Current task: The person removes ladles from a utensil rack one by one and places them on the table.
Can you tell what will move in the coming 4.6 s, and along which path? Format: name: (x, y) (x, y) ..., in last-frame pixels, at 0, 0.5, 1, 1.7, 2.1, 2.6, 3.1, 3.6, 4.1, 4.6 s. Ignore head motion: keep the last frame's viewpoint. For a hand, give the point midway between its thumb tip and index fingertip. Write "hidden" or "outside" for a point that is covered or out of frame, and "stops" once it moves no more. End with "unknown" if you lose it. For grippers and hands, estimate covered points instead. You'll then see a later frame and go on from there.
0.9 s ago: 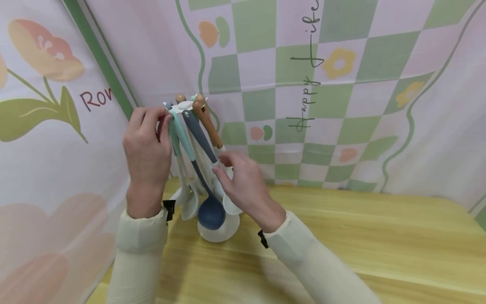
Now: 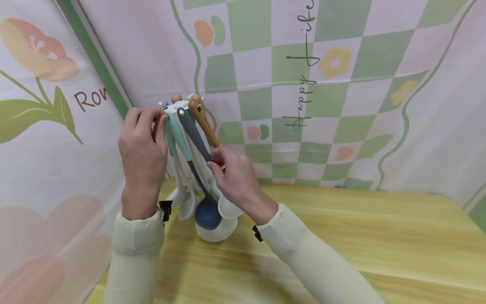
white ladle with gray-blue handle: (212, 166) (220, 170) (246, 183) (265, 206) (263, 217) (259, 221) stops
left hand: (175, 114) (175, 114) (174, 114) (173, 113) (173, 114) (173, 114) (173, 114) (176, 108) (194, 107) (190, 105)
right hand: (219, 160) (227, 164) (253, 171) (276, 193) (273, 205) (270, 209) (270, 212) stops

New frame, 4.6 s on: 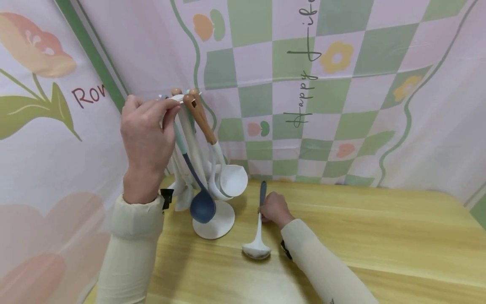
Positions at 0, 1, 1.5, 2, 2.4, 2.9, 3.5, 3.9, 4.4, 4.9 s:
white spouted ladle with wooden handle: (217, 150) (217, 150) (217, 153) (217, 153) (217, 153) (226, 153) (255, 166) (275, 185) (286, 206) (290, 218)
left hand: (190, 102) (186, 111) (186, 110) (187, 110) (186, 110) (186, 110) stops
right hand: (273, 212) (270, 196) (224, 147) (222, 144) (222, 143) (232, 143) (261, 154) (282, 166) (296, 185) (300, 195)

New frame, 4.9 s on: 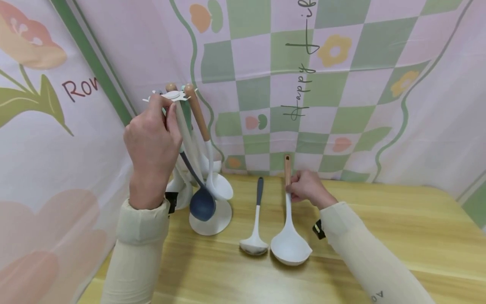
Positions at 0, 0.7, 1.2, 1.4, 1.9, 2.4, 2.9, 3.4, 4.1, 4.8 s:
white spouted ladle with wooden handle: (289, 211) (288, 220) (287, 221) (287, 221) (288, 220) (290, 222) (290, 221) (289, 221) (286, 226) (286, 226)
left hand: (182, 104) (182, 104) (182, 104) (182, 104) (182, 104) (181, 103) (174, 103) (172, 102) (179, 97) (170, 101)
right hand: (297, 189) (296, 200) (294, 203) (294, 203) (294, 203) (295, 203) (295, 205) (293, 205) (301, 195) (271, 174)

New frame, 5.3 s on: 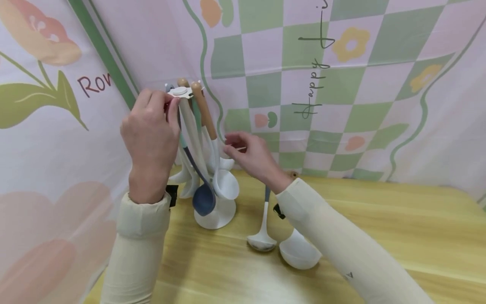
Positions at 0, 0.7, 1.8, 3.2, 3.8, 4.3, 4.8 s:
right hand: (235, 142) (221, 129) (214, 115) (214, 114) (215, 117) (216, 115) (225, 115)

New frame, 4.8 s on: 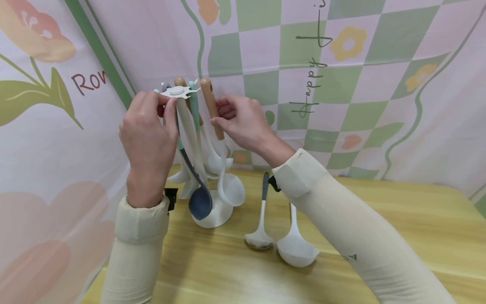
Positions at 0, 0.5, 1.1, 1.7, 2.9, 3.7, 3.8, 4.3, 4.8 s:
large white ladle with wooden handle: (222, 147) (250, 152) (304, 173) (339, 210) (335, 230) (331, 227) stops
right hand: (223, 113) (250, 118) (304, 134) (336, 167) (341, 192) (333, 194) stops

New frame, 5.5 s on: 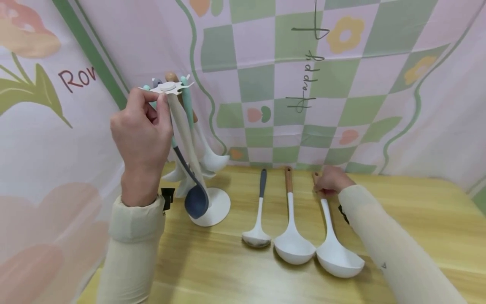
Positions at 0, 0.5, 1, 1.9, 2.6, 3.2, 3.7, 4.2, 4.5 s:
large white ladle with wooden handle: (329, 224) (329, 224) (330, 226) (330, 226) (329, 226) (328, 226) (327, 225) (326, 241) (326, 241)
left hand: (168, 97) (169, 95) (162, 96) (152, 91) (161, 101) (181, 110) (183, 114) stops
right hand: (328, 189) (328, 192) (329, 193) (329, 194) (329, 194) (329, 195) (328, 192) (294, 156) (247, 144)

